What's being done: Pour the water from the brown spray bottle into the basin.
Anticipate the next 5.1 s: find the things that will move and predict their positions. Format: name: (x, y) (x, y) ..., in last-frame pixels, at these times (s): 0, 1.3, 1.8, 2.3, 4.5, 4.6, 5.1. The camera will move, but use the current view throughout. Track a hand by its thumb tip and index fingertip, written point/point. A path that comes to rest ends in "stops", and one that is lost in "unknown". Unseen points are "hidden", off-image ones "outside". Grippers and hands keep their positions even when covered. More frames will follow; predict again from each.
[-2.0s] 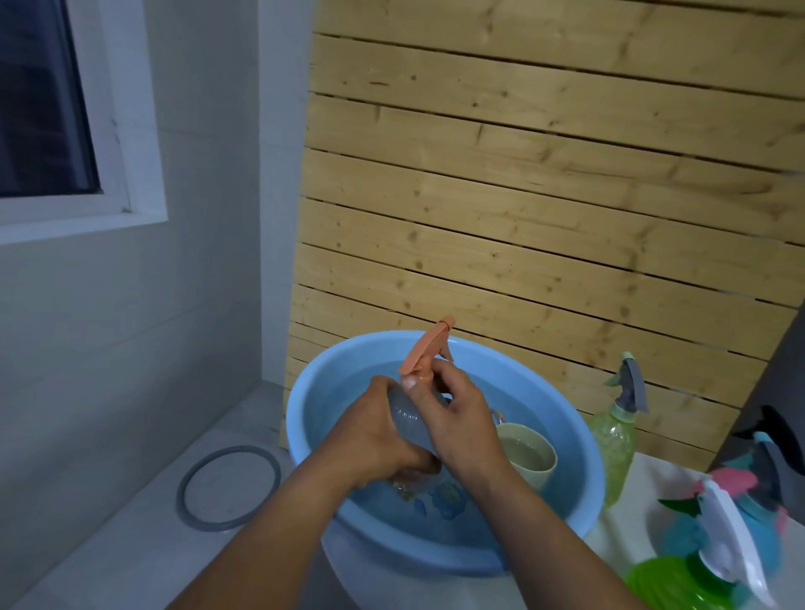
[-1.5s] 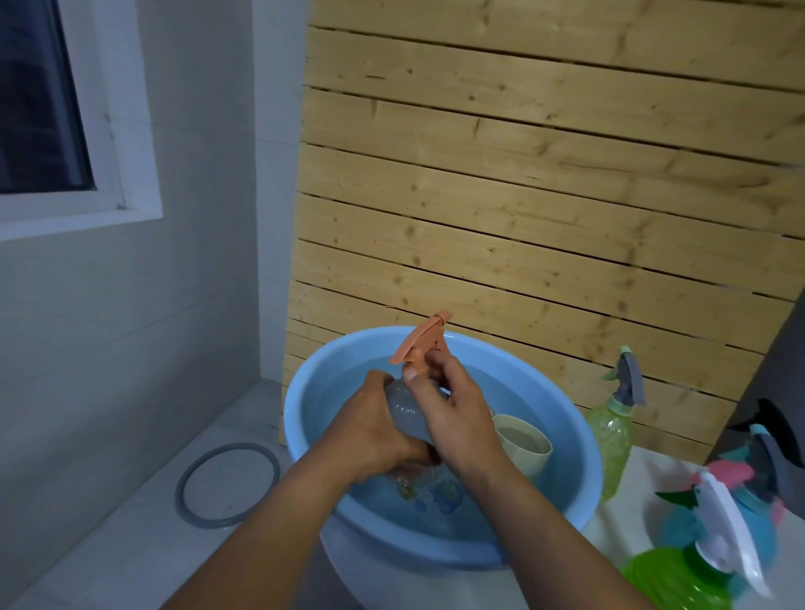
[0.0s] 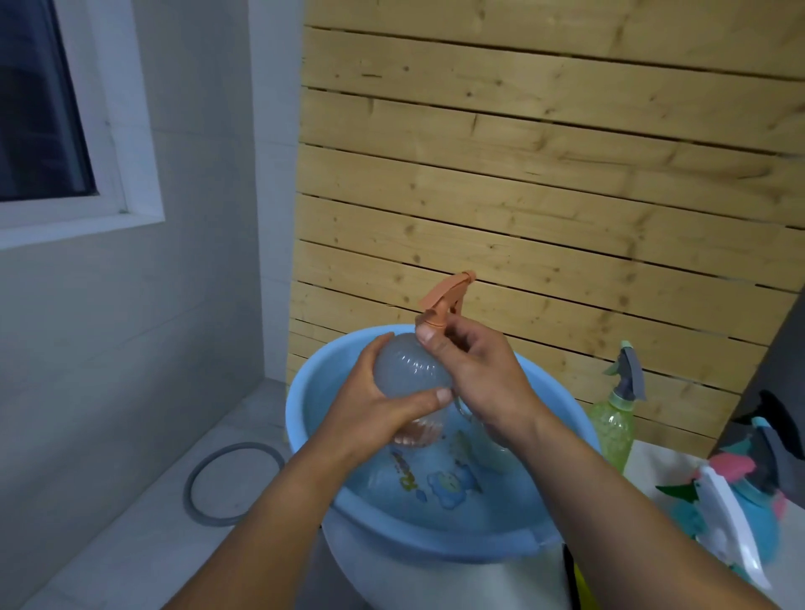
brown translucent spray bottle: (413, 377) (768, 384) outside outside stops
green spray bottle with white trigger: (717, 541) (717, 541) (717, 541) outside (682, 466) (679, 469) (674, 477)
left hand: (450, 401)/(407, 340) (666, 470)/(597, 362) (781, 515)/(748, 445) (766, 548)/(734, 461) (561, 463)/(563, 447) stops
right hand: (420, 326)/(413, 337) outside outside outside (677, 397)/(687, 394) (679, 401)/(687, 399) (735, 370)/(738, 377)

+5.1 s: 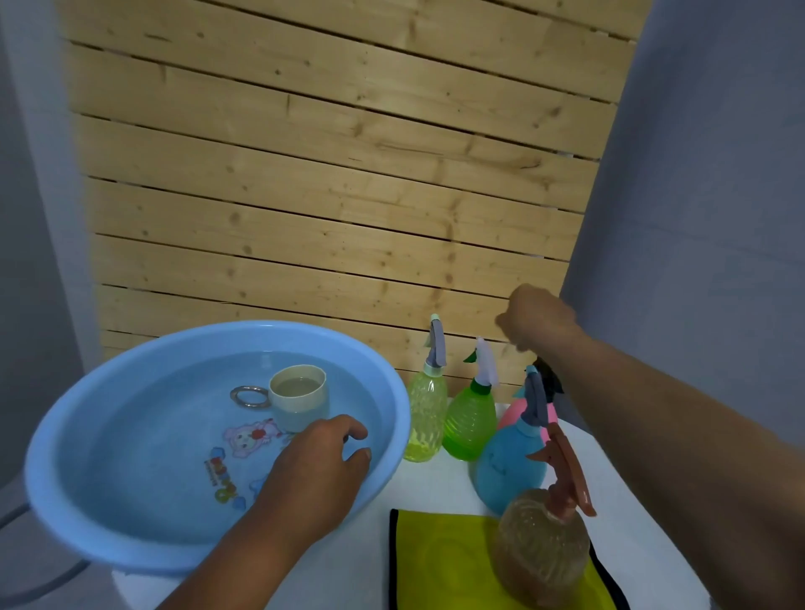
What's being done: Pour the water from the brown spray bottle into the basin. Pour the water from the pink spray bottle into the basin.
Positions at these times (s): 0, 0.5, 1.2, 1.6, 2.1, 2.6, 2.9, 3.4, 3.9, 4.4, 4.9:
pink bottle: (518, 414) (516, 414) (431, 362) (314, 374) (248, 374) (235, 370) (229, 373) (229, 370) (139, 346) (172, 348) (164, 364)
black trigger spray head: (547, 379) (543, 361) (470, 249) (385, 290) (325, 299) (305, 296) (287, 299) (268, 307) (373, 292) (193, 518) (140, 529)
cream mug with metal handle: (298, 396) (298, 396) (298, 396) (298, 396) (298, 396) (298, 396) (298, 396) (298, 396) (298, 396) (298, 396) (264, 388)
left hand: (366, 441)/(367, 424) (365, 440)/(367, 423) (418, 433)/(359, 341) (352, 440)/(292, 330) (209, 339)/(224, 332) (206, 353)/(222, 353) (183, 328)/(233, 372) (199, 325)/(221, 362) (80, 307)/(99, 331) (161, 360)/(152, 349) (208, 393)/(140, 361)
right hand: (513, 328)/(514, 334) (548, 361)/(553, 361) (448, 251)/(475, 258) (362, 288)/(396, 316) (323, 326)/(339, 345) (313, 330)/(323, 335) (297, 334)/(310, 334) (299, 344)/(307, 334) (383, 319)/(393, 325) (279, 457)/(311, 450) (217, 432)/(216, 412)

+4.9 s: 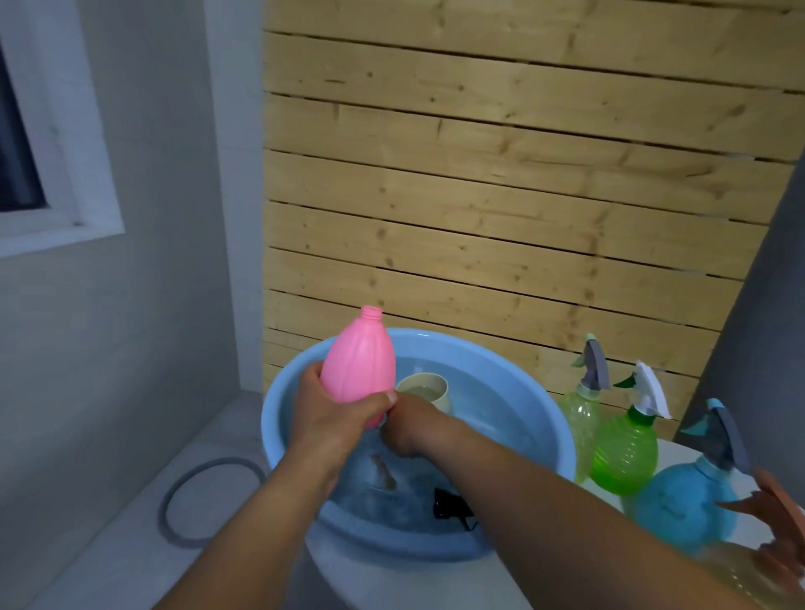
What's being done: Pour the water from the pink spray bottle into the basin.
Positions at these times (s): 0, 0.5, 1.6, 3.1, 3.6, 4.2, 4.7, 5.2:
pink bottle: (360, 365) (364, 369) (374, 393) (386, 415) stops
cream mug with metal handle: (425, 394) (433, 384) (447, 413) (424, 354) (425, 355) (430, 355) stops
left hand: (394, 394)/(339, 360) (402, 407)/(342, 367) (405, 435)/(350, 379) (400, 465)/(367, 393) stops
right hand: (385, 429)/(378, 411) (416, 421)/(421, 410) (460, 393)/(473, 404) (459, 329)/(492, 358) (458, 325)/(487, 353) (459, 318)/(488, 352) stops

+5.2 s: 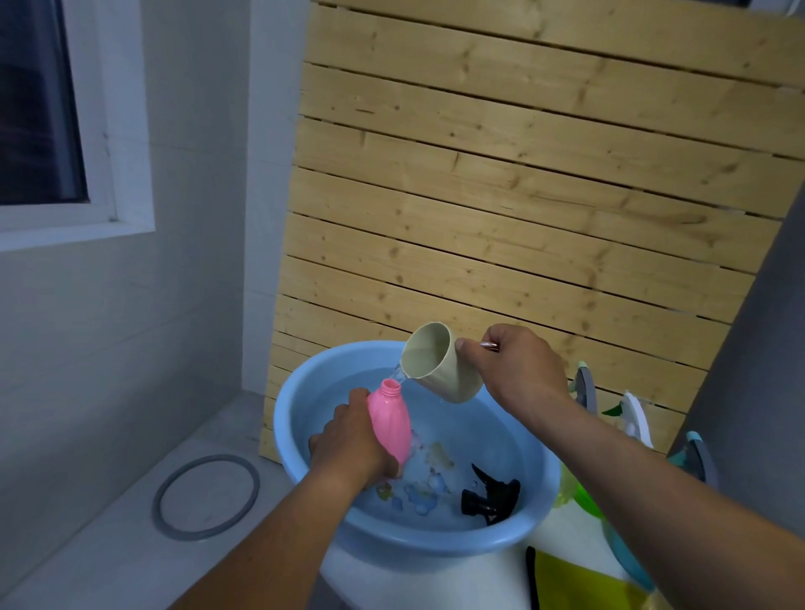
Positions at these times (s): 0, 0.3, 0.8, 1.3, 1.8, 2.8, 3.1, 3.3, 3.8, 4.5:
cream mug with metal handle: (441, 362) (438, 361) (438, 359) (436, 355) (431, 352) (423, 347) (412, 343) (420, 345) (435, 402) (419, 397)
left hand: (403, 470)/(372, 403) (400, 471)/(372, 402) (399, 472)/(372, 403) (399, 472)/(373, 404) (397, 475)/(371, 407) (398, 477)/(373, 406) (399, 479)/(374, 406) (399, 474)/(372, 408) (397, 466)/(362, 402) (399, 488)/(371, 411)
right hand: (464, 335)/(485, 366) (460, 335)/(481, 364) (458, 333)/(482, 361) (454, 334)/(480, 358) (451, 335)/(480, 358) (432, 342)/(458, 350) (428, 359)/(456, 366) (433, 351)/(456, 359) (442, 400)/(453, 403) (448, 380)/(472, 419)

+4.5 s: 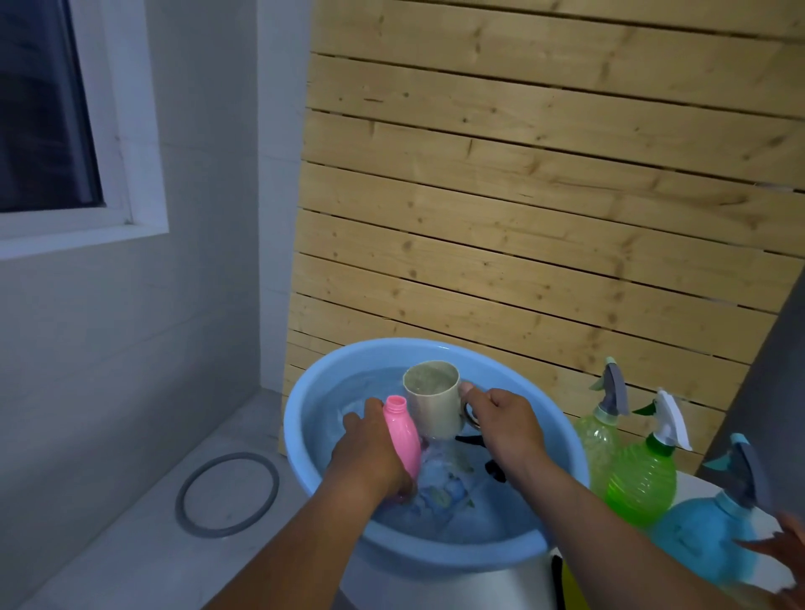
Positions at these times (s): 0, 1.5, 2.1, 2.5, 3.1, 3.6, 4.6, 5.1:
cream mug with metal handle: (434, 397) (443, 382) (444, 381) (445, 375) (441, 370) (439, 365) (426, 361) (430, 376)
right hand: (465, 380)/(491, 421) (470, 355)/(494, 388) (468, 355)/(493, 387) (468, 351)/(495, 380) (462, 350)/(491, 375) (456, 352)/(486, 370) (438, 373)/(467, 380) (446, 376)/(466, 388)

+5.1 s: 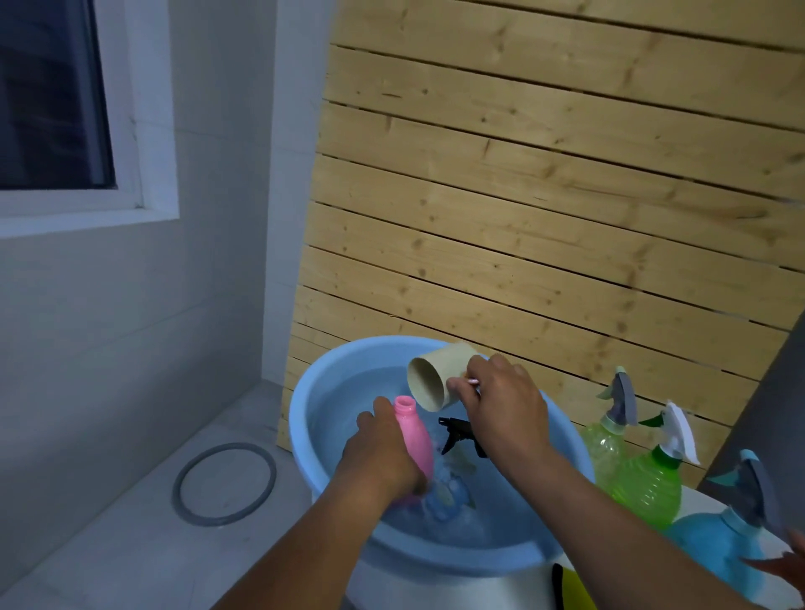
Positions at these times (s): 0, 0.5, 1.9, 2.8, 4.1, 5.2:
pink bottle: (414, 440) (414, 447) (411, 422) (425, 440) (425, 441) (423, 451)
black trigger spray head: (459, 434) (459, 434) (459, 434) (483, 399) (488, 291) (435, 386)
cream mug with metal handle: (440, 376) (429, 401) (430, 399) (432, 390) (432, 390) hidden
left hand: (428, 485)/(395, 412) (420, 491)/(394, 413) (429, 454)/(394, 388) (443, 479)/(416, 404) (442, 474)/(412, 403) (451, 477)/(423, 406)
right hand: (455, 376)/(475, 389) (430, 413)/(443, 417) (448, 395)/(451, 426) (487, 416)/(496, 400) (474, 299)/(479, 278) (427, 398)/(422, 382)

